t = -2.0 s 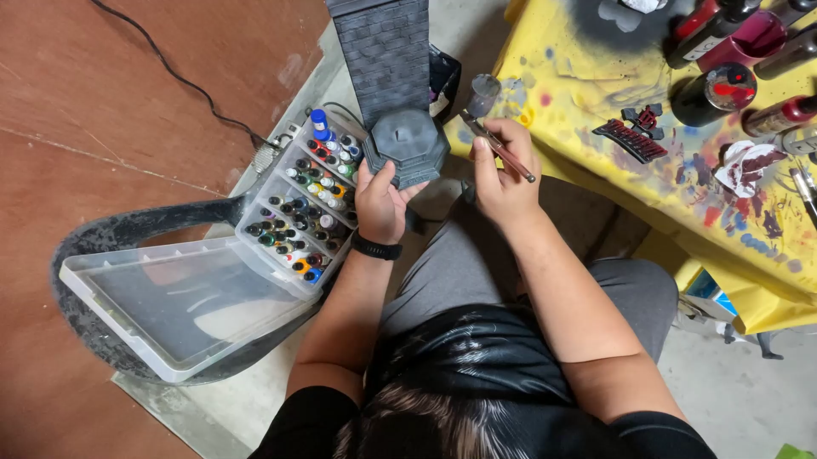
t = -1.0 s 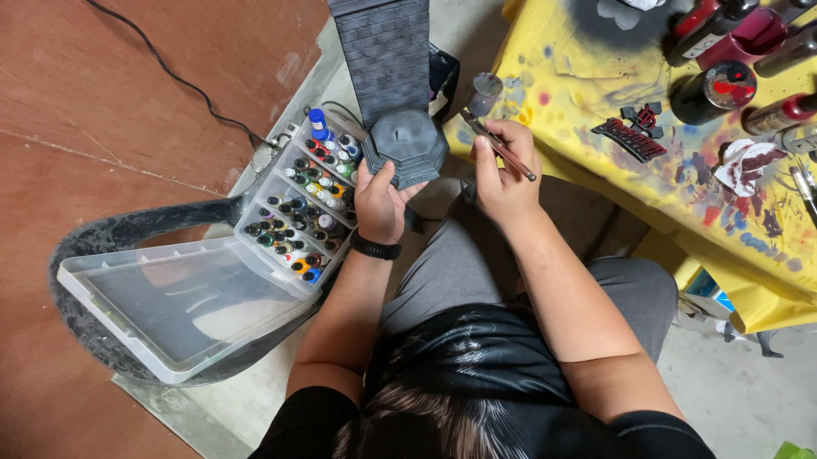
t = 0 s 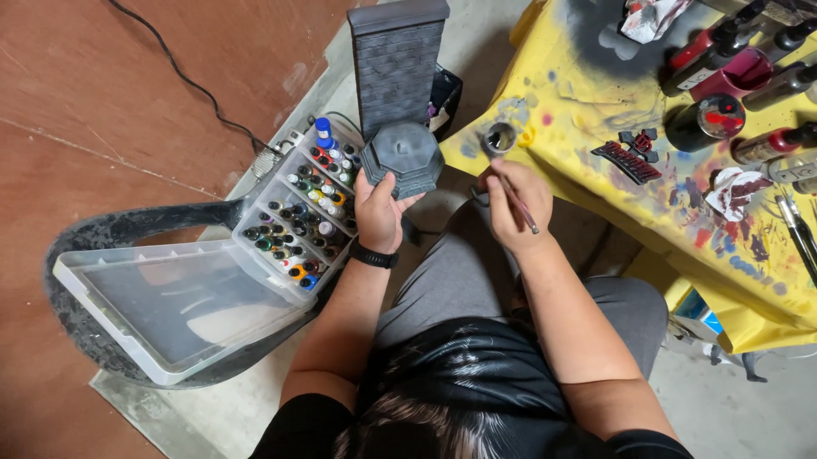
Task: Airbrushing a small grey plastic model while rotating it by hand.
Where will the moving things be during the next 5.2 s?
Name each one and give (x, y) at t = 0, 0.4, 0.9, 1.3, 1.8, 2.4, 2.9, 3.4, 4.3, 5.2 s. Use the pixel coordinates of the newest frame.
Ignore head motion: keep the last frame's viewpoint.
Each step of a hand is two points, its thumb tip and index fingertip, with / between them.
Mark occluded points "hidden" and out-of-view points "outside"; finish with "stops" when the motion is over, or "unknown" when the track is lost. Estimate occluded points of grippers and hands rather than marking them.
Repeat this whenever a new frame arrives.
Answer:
red and metal airbrush with paint cup: (504, 181) (497, 179) (484, 178) (462, 154) (451, 150) (453, 149) (459, 148) (468, 151) (464, 154) (495, 145)
left hand: (389, 170)/(376, 151) (386, 170)/(374, 152) (389, 172)/(364, 157) (385, 172)/(359, 159) (387, 172)/(360, 157) (384, 175)/(361, 163) (381, 175)/(359, 163) (387, 174)/(364, 159) stops
right hand: (490, 176)/(488, 162) (482, 175)/(468, 171) (467, 177)/(458, 162) (452, 152)/(454, 134) (441, 152)/(446, 137) (445, 151)/(450, 137) (449, 147)/(453, 133) (459, 151)/(462, 132) (453, 154)/(459, 142) (484, 139)/(488, 122)

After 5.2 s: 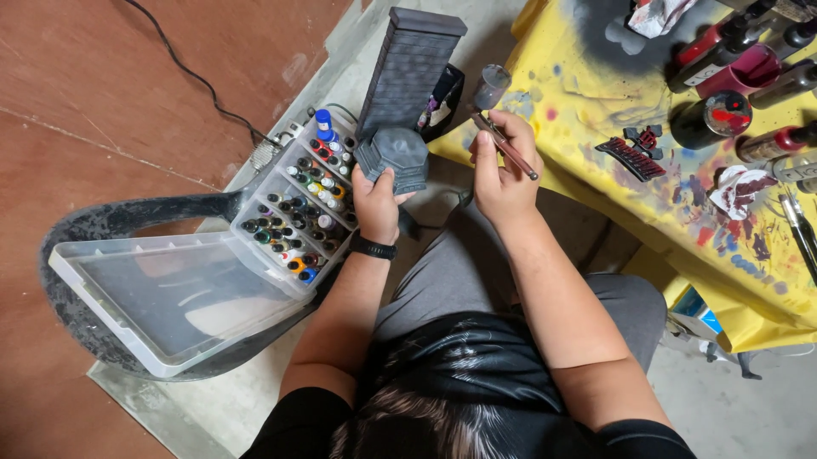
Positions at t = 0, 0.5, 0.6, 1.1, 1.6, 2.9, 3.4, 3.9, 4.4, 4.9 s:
grey plastic brick wall model with hexagonal base: (400, 105) (404, 103) (404, 104) (403, 104) (409, 110) stops
red and metal airbrush with paint cup: (499, 140) (496, 141) (494, 141) (498, 139) (496, 140) (488, 138) (505, 139) (505, 138) (507, 137) (522, 132)
left hand: (388, 168)/(370, 153) (391, 171)/(372, 153) (391, 171)/(372, 153) (389, 171)/(372, 153) (396, 172)/(381, 157) (400, 175)/(380, 158) (399, 174)/(385, 158) stops
right hand: (488, 134)/(492, 117) (483, 134)/(489, 122) (481, 134)/(488, 123) (485, 133)/(491, 123) (483, 133)/(489, 116) (477, 135)/(485, 123) (494, 133)/(501, 115) (492, 131)/(500, 120) (493, 131)/(502, 119) (512, 126)/(521, 108)

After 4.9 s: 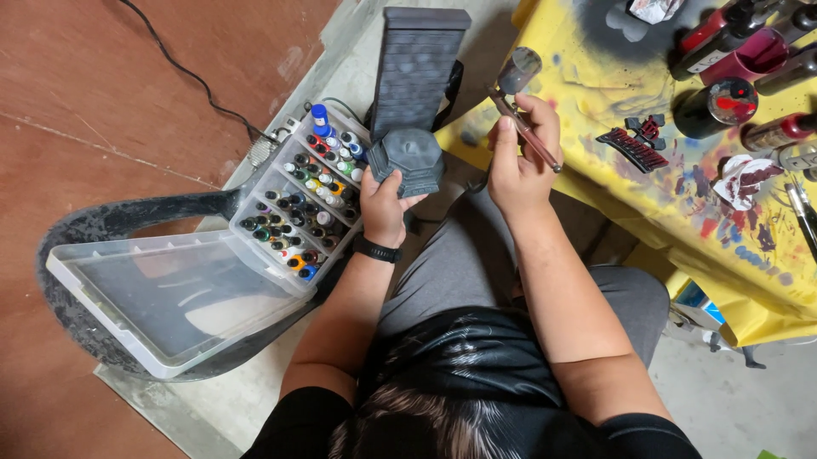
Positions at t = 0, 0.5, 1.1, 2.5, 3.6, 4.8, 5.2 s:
grey plastic brick wall model with hexagonal base: (411, 105) (384, 94) (354, 92) (348, 95) (361, 112) (367, 114) (367, 115)
red and metal airbrush with paint cup: (521, 125) (498, 142) (488, 143) (479, 104) (437, 96) (422, 104) (422, 102)
left hand: (396, 169)/(387, 154) (381, 160)/(379, 147) (365, 165)/(347, 150) (372, 151)/(341, 157) (378, 176)/(353, 167) stops
right hand: (510, 119)/(519, 100) (486, 134)/(492, 118) (477, 140)/(483, 121) (465, 100)/(470, 80) (420, 91)/(422, 73) (410, 103)/(412, 86) (410, 102)/(413, 85)

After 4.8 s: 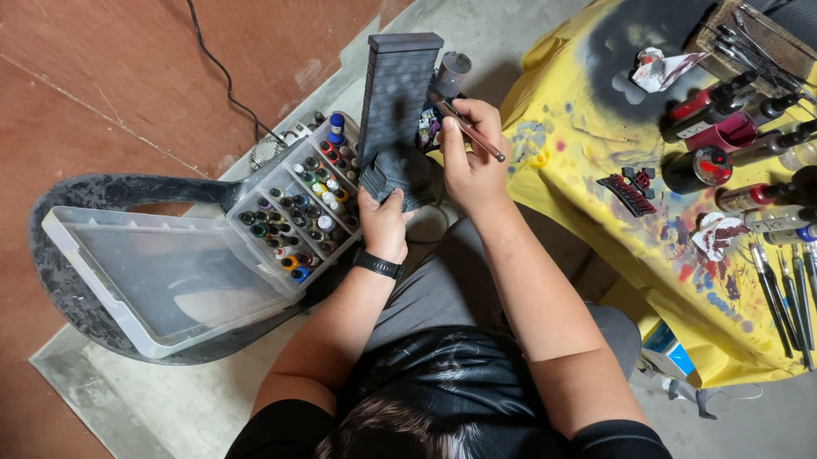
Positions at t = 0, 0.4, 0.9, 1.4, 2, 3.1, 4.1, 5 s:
red and metal airbrush with paint cup: (461, 122) (461, 121) (462, 122) (487, 113) (464, 123) (465, 132) (460, 156) (464, 156)
right hand: (451, 120)/(455, 105) (451, 119)/(456, 105) (453, 120)/(458, 106) (477, 111)/(484, 95) (453, 120)/(460, 104) (457, 129)/(463, 110) (450, 152)/(455, 141) (456, 152)/(460, 137)

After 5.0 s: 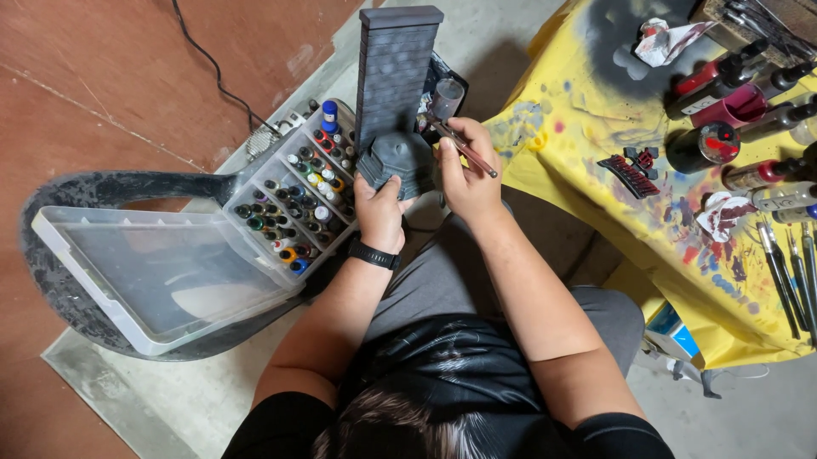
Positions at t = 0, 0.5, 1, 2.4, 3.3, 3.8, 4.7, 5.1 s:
grey plastic brick wall model with hexagonal base: (392, 108) (393, 108) (395, 108) (398, 109) (400, 110) (388, 108) (353, 103) (325, 98)
red and metal airbrush with paint cup: (457, 142) (457, 150) (449, 162) (473, 150) (476, 148) (477, 152) (481, 172) (487, 182)
left hand: (398, 172)/(372, 156) (397, 172)/(373, 155) (400, 173)/(375, 156) (399, 175)/(379, 157) (400, 177)/(380, 159) (392, 174)/(382, 160) (364, 170)/(353, 151) (345, 153)/(342, 148)
right hand: (449, 137)/(452, 122) (450, 147)/(452, 132) (439, 161)/(442, 148) (463, 146)/(468, 135) (466, 144)/(473, 132) (468, 148)/(473, 132) (470, 168)/(477, 152) (476, 180)/(484, 160)

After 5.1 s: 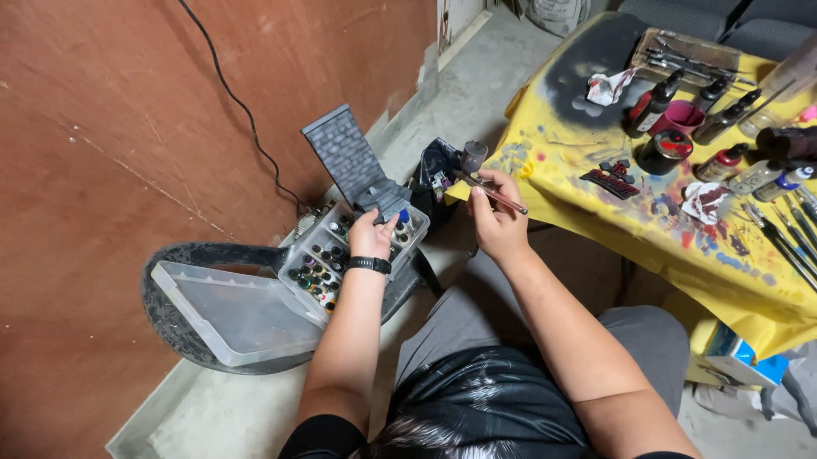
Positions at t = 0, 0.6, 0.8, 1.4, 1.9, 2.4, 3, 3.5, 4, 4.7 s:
grey plastic brick wall model with hexagonal base: (359, 171) (392, 101) (468, 67) (531, 76) (444, 109) (430, 184) (430, 206) stops
red and metal airbrush with paint cup: (485, 189) (505, 202) (520, 217) (564, 239) (570, 237) (563, 231) (579, 233) (535, 206) (535, 212) (526, 214)
left hand: (377, 209)/(374, 208) (407, 148)/(391, 150) (462, 119)/(457, 112) (505, 130)/(508, 115) (443, 169)/(437, 151) (406, 235)/(417, 201) (401, 255)/(416, 220) (406, 259)/(415, 228) stops
right hand: (477, 189)/(479, 173) (494, 202)/(494, 189) (511, 216)/(516, 201) (554, 238)/(559, 226) (558, 237)/(566, 222) (552, 230)/(559, 215) (563, 229)/(574, 210) (524, 205)/(529, 189) (525, 210)/(532, 196) (516, 215)/(521, 200)

